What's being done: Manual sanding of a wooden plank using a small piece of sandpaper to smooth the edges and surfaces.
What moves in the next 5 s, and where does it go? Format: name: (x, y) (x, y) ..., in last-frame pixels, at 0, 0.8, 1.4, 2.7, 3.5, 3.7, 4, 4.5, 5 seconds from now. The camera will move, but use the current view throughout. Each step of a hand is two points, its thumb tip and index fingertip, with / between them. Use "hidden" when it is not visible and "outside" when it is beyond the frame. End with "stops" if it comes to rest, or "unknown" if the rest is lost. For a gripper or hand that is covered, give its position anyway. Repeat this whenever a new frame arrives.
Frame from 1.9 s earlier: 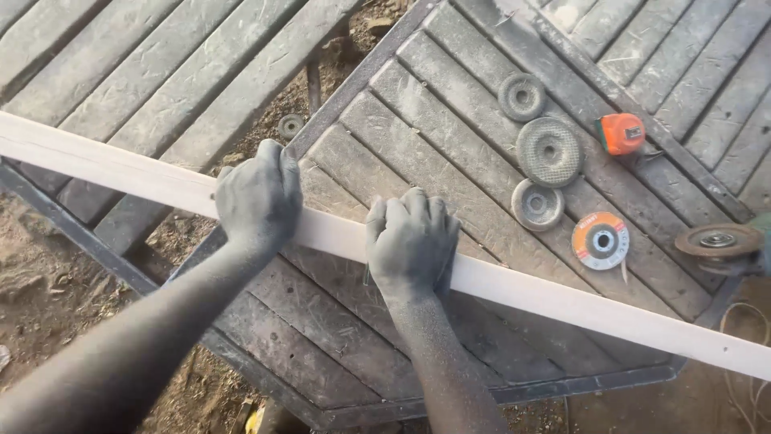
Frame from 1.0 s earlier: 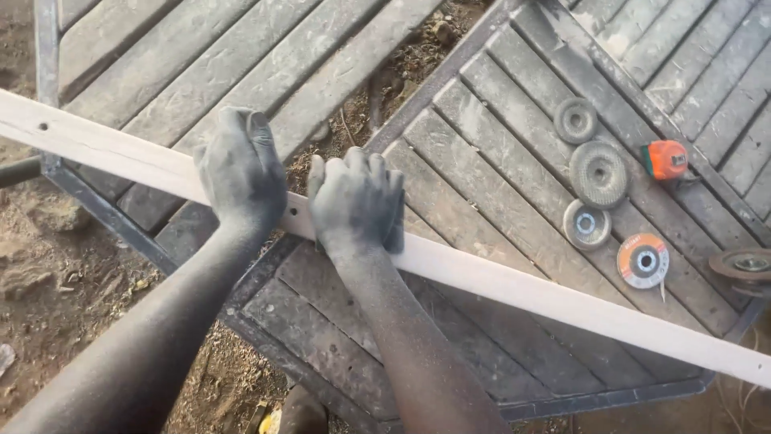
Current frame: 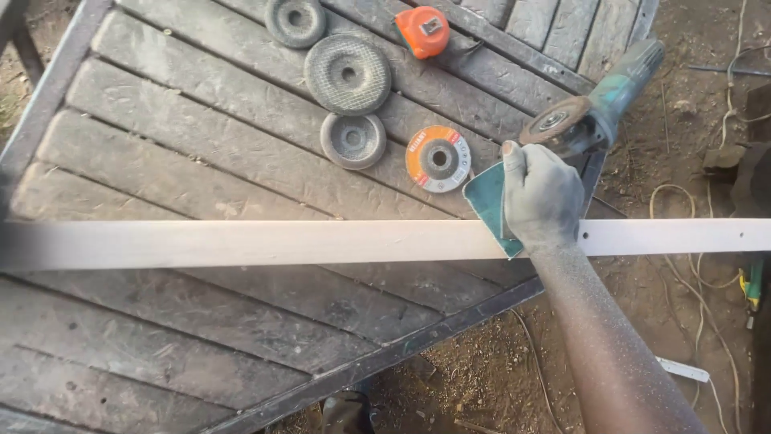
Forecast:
long pale wooden plank: hidden (227, 247) (309, 256) (321, 252) (304, 258) (307, 257) (278, 257) (256, 253) (298, 254)
folded piece of sandpaper: (498, 207) (311, 247) (545, 247) (515, 259) (554, 275) (542, 267) (358, 269) (370, 264) (353, 271)
right hand: (513, 139)/(521, 175) (257, 185)/(282, 210) (532, 198)/(524, 224) (519, 220)/(511, 243) (569, 229)/(570, 247) (530, 202)/(527, 239) (346, 200)/(352, 226) (359, 203)/(354, 222) (316, 200)/(325, 229)

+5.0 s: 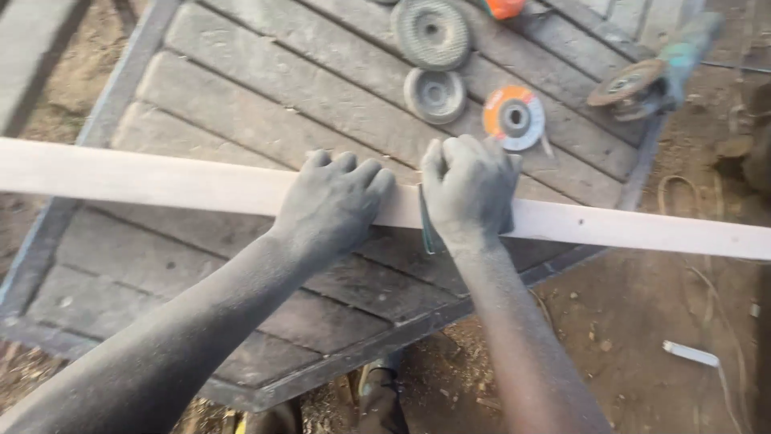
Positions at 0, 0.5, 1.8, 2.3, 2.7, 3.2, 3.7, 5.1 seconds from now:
long pale wooden plank: (398, 206) (313, 207) (396, 234) (395, 242) (399, 230) (402, 227) (388, 226) (304, 253)
folded piece of sandpaper: (464, 217) (395, 219) (645, 237) (664, 244) (703, 238) (540, 212) (531, 225) (477, 289)
left hand: (360, 232)/(360, 194) (285, 139)/(270, 165) (264, 112)/(249, 173) (262, 109)/(247, 166) (260, 107)/(243, 166) (262, 106)/(242, 166) (267, 110)/(246, 159) (268, 197)/(252, 205)
right hand: (429, 148)/(437, 177) (363, 152)/(372, 173) (655, 188)/(642, 212) (664, 191)/(646, 205) (671, 190)/(650, 212) (520, 158)/(521, 179) (515, 174)/(501, 194) (471, 237)/(476, 260)

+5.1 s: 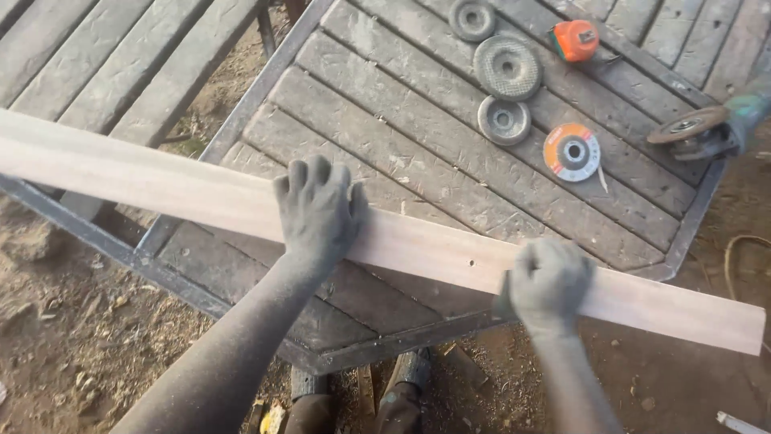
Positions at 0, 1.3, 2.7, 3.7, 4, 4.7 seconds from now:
long pale wooden plank: (379, 239) (426, 258) (422, 248) (421, 256) stops
folded piece of sandpaper: (528, 293) (622, 276) (709, 301) (539, 270) (624, 285) (666, 303)
left hand: (357, 187)/(344, 192) (341, 178)/(329, 202) stops
right hand: (526, 245)/(529, 266) (617, 217)/(611, 245) (696, 251)/(687, 276) (528, 216)/(527, 225) (616, 252)/(615, 270) (644, 304)/(681, 283)

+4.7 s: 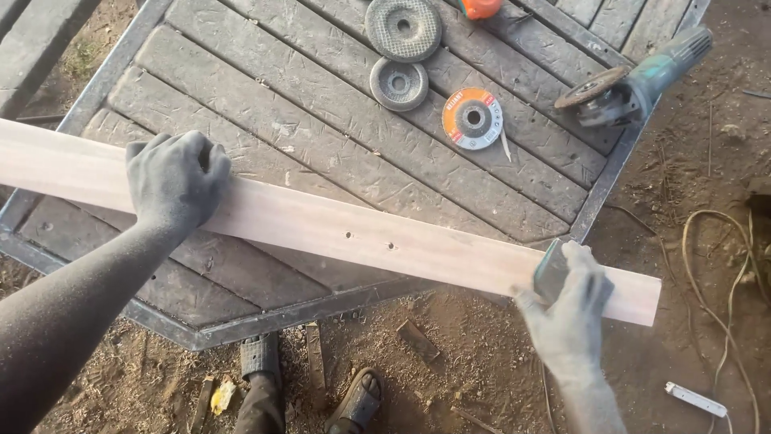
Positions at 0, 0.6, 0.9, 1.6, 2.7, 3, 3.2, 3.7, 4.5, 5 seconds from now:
long pale wooden plank: (313, 224) (370, 227) (371, 233) (375, 231) (383, 235) (379, 233) (386, 237) (376, 238) stops
folded piece of sandpaper: (555, 272) (562, 275) (578, 293) (647, 333) (634, 361) (584, 291) (461, 271) (511, 249) (598, 294) (609, 295)
left hand: (219, 149)/(209, 170) (364, 168)/(342, 192) (366, 172)/(343, 191) (360, 176)/(343, 193) (357, 176)/(341, 197) (361, 177)/(341, 192) (369, 181)/(346, 193) (361, 180)/(342, 193) (364, 178)/(347, 195) (364, 177)/(350, 194)
right hand: (534, 274)/(572, 253) (515, 304)/(554, 253) (557, 316)/(567, 272) (606, 313)/(605, 309) (615, 376)/(633, 348) (538, 288)/(560, 272) (451, 279)/(464, 257) (519, 252)/(509, 238) (555, 300)/(566, 274) (566, 278)/(571, 263)

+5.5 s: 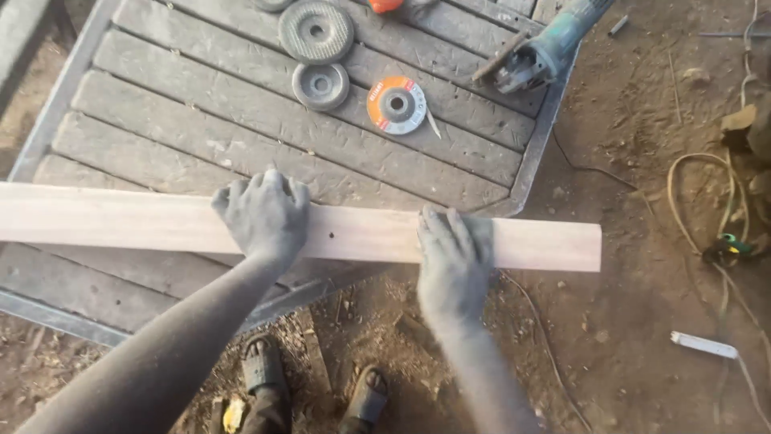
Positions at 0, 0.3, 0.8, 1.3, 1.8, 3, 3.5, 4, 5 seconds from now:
long pale wooden plank: (318, 231) (315, 231) (310, 235) (312, 231) (323, 231) (315, 236) (321, 235) (314, 231) (166, 230)
folded piece of sandpaper: (460, 239) (478, 241) (491, 250) (506, 248) (600, 289) (613, 272) (586, 252) (555, 251) (177, 233)
left hand: (289, 180)/(280, 196) (291, 181)/(282, 199) (289, 182)/(279, 198) (290, 182)/(278, 197) (291, 180)/(282, 201) (284, 181)/(277, 200) (296, 183)/(282, 198) (287, 179)/(274, 195) (94, 154)/(117, 157)
right hand: (457, 229)/(457, 217) (465, 235)/(463, 223) (482, 241)/(482, 228) (451, 240)/(447, 233) (556, 268)/(548, 272) (560, 257)/(553, 263) (558, 230)/(558, 222) (513, 238)/(518, 218) (194, 225)/(208, 225)

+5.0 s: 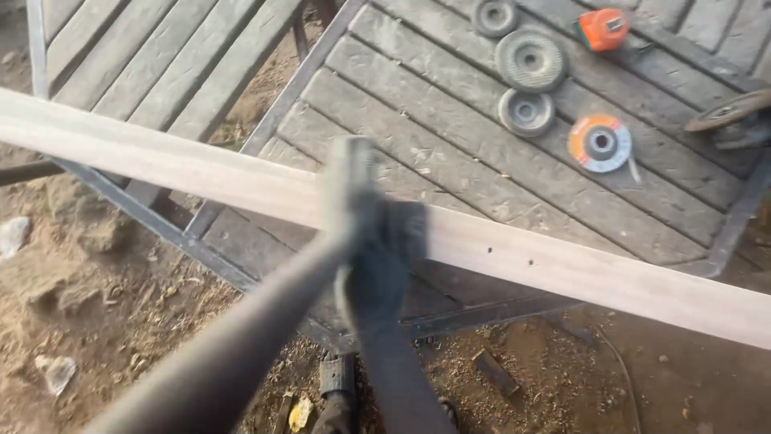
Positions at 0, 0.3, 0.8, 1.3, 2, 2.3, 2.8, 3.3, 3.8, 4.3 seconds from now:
long pale wooden plank: (392, 227) (395, 218) (378, 218) (355, 206) (430, 228) (494, 239) (531, 257) (558, 261) (608, 274) (656, 282)
folded piece of sandpaper: (401, 231) (649, 289) (432, 225) (417, 212) (481, 245) (659, 291) outside outside (767, 296) outside
left hand: (365, 149)/(372, 154) (295, 143)/(280, 159) (288, 144)/(277, 156) (287, 144)/(276, 157) (411, 215)/(407, 192) (548, 211)/(532, 208) (542, 209)/(531, 225) (528, 207)/(518, 222) outside outside
right hand: (423, 227)/(426, 229) (601, 271)/(607, 270) (401, 225)/(396, 202) (382, 204)/(397, 182) (449, 263)/(451, 225) (622, 308)/(619, 275) outside (769, 295)/(759, 249) (770, 294)/(744, 254) outside

